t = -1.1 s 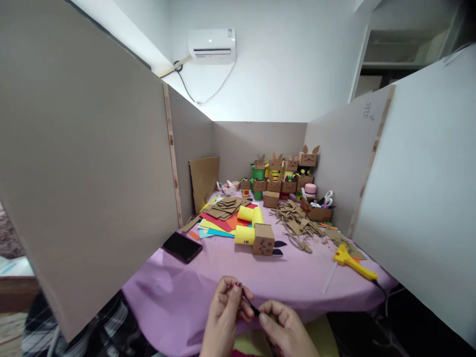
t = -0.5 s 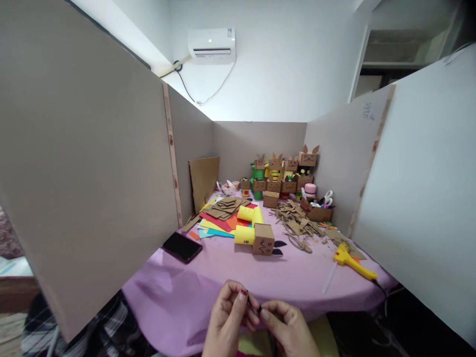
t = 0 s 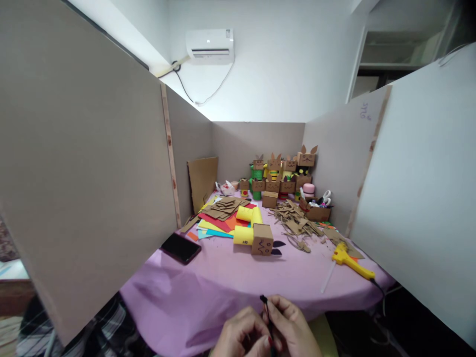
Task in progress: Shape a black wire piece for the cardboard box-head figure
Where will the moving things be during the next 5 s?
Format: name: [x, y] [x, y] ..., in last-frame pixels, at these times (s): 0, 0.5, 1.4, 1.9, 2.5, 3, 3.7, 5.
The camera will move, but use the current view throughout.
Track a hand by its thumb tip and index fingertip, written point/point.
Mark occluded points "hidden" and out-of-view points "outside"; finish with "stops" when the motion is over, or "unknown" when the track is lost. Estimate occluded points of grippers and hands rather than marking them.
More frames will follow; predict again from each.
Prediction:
black wire piece: [268, 317] [266, 321] [259, 318] [259, 319] [256, 326] [260, 318] [255, 323] [266, 308]
left hand: [273, 339]/[268, 352] [265, 337]/[258, 347] [255, 306]/[255, 319] [255, 306]/[254, 318] [255, 305]/[253, 319] [254, 306]/[251, 323] [248, 301]/[248, 315] [263, 293]/[261, 308]
right hand: [266, 302]/[265, 317] [268, 302]/[268, 316] [262, 318]/[265, 320] [260, 315]/[261, 326] [255, 323]/[257, 334] [265, 312]/[264, 321] [266, 324]/[267, 332] [258, 316]/[253, 292]

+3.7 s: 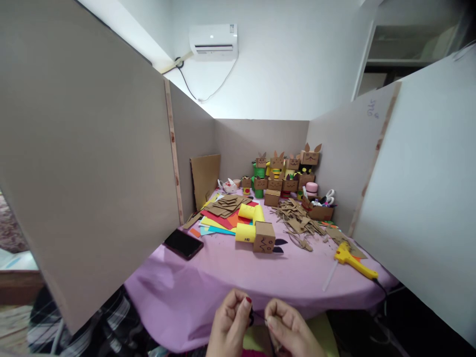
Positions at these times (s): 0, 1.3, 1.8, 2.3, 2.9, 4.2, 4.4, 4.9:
black wire piece: [257, 318] [268, 304] [278, 283] [287, 270] [306, 276] [264, 288] stops
left hand: [250, 297]/[250, 311] [265, 290]/[263, 305] [272, 260]/[272, 270] [289, 255]/[283, 265] [298, 253]/[299, 263] [261, 268]/[265, 280] [263, 269]/[266, 279] [265, 270]/[267, 281]
right hand: [268, 320]/[269, 328] [260, 312]/[255, 288] unknown

